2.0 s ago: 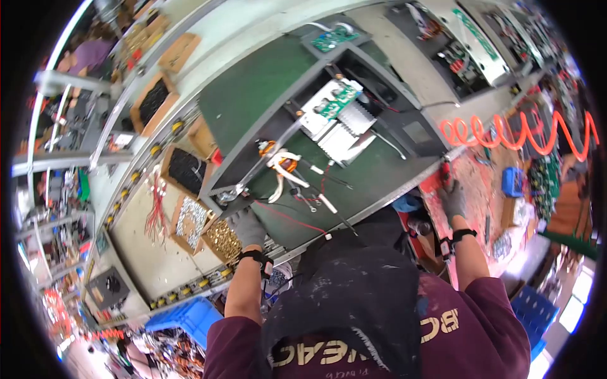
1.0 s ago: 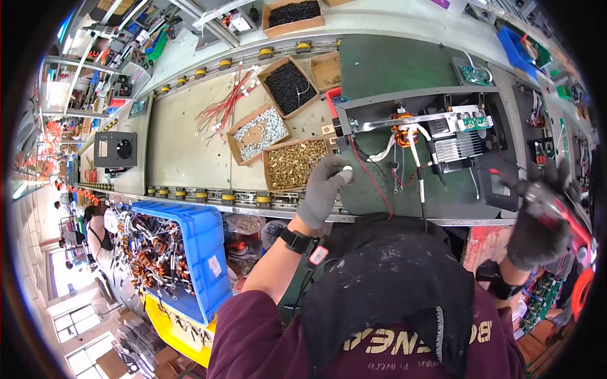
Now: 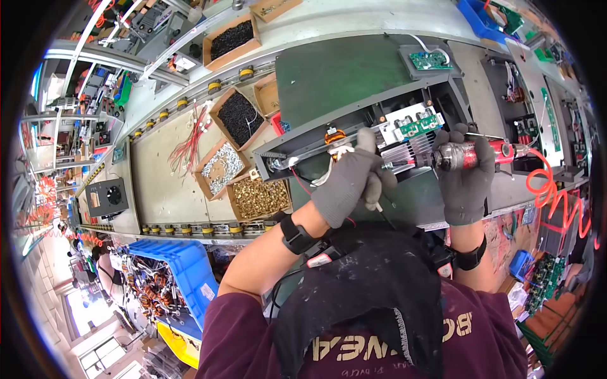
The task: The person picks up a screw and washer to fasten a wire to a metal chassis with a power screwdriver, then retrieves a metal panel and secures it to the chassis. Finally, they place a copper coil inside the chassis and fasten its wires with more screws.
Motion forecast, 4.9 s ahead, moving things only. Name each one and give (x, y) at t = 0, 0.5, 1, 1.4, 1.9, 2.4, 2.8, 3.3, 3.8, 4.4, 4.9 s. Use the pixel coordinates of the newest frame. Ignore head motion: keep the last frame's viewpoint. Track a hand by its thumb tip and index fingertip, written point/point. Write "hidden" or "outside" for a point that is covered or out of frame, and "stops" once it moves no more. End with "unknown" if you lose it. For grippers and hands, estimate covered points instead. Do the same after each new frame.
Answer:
red pneumatic screwdriver: (479, 154) (483, 128) (434, 105) (410, 97) (433, 112) (455, 146) (418, 214) (397, 270) (397, 304) (391, 308) (477, 264)
long silver metal strip: (318, 152) (330, 149) (325, 151) (322, 153) (331, 150) stops
brass screw: (410, 162) (402, 133) hidden hidden hidden hidden hidden hidden hidden hidden hidden
handful of brass screws: hidden hidden hidden hidden hidden hidden (236, 202) (260, 214) (305, 234) (342, 225) (372, 217)
brass screw: hidden hidden hidden hidden hidden hidden hidden hidden hidden (357, 218) (392, 204)
left hand: (373, 140)/(381, 179) (356, 134)/(354, 130) (356, 133)/(356, 134) (354, 136)/(354, 137) (307, 210)/(313, 196) (262, 201)/(262, 195) (230, 206)/(234, 193) (237, 206)/(241, 196) (303, 217)/(307, 231) (337, 209)/(343, 232) (383, 191)/(395, 213)
right hand: (485, 139)/(473, 126) (483, 114)/(473, 100) (408, 101)/(405, 83) (372, 107)/(374, 93) (397, 118)/(390, 95) (424, 132)/(430, 94) (401, 219)/(412, 154) (377, 277)/(403, 209) (369, 311)/(390, 239) (361, 307)/(384, 273) (465, 268)/(481, 222)

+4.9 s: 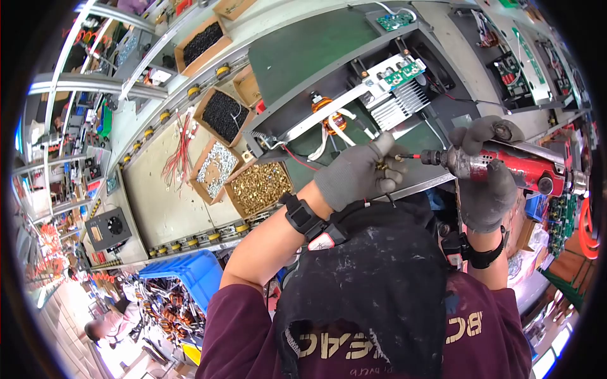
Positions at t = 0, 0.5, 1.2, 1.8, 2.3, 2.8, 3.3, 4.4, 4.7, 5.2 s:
red pneumatic screwdriver: (507, 167) (508, 162) (473, 126) (464, 117) (465, 53) (441, 42) (446, 39) (493, 188) (519, 191) (540, 191)
short white coil wire with black end: (366, 132) (366, 132) (377, 143) (380, 139) (383, 100) (395, 100) stops
long white coil wire with black end: (374, 165) (374, 165) (374, 165) (374, 165) (374, 165) (374, 165) (374, 165) (374, 165) (374, 165) (402, 186)
handful of brass screws: (381, 165) (396, 162) hidden hidden hidden hidden hidden hidden (380, 159) hidden
brass screw: (397, 156) (404, 154) (401, 161) (401, 155) (397, 82) stops
brass screw: hidden hidden hidden hidden hidden hidden hidden (390, 142) (423, 149) (472, 167)
left hand: (386, 133)/(404, 156) (404, 130)/(410, 149) (375, 144)/(369, 132) (376, 143)/(370, 133) (381, 105)/(370, 105) (382, 116)/(389, 102) (376, 114)/(389, 99) (382, 119)/(390, 140) (389, 134)/(398, 148) (399, 192)/(402, 184)
right hand: (498, 171)/(495, 124) (485, 166)/(492, 124) (459, 121)/(453, 104) (446, 116)/(443, 99) (435, 56)/(432, 29) (412, 48)/(409, 26) (416, 52)/(410, 28) (446, 189)/(461, 133) (501, 187)/(513, 140) (539, 192)/(537, 154)

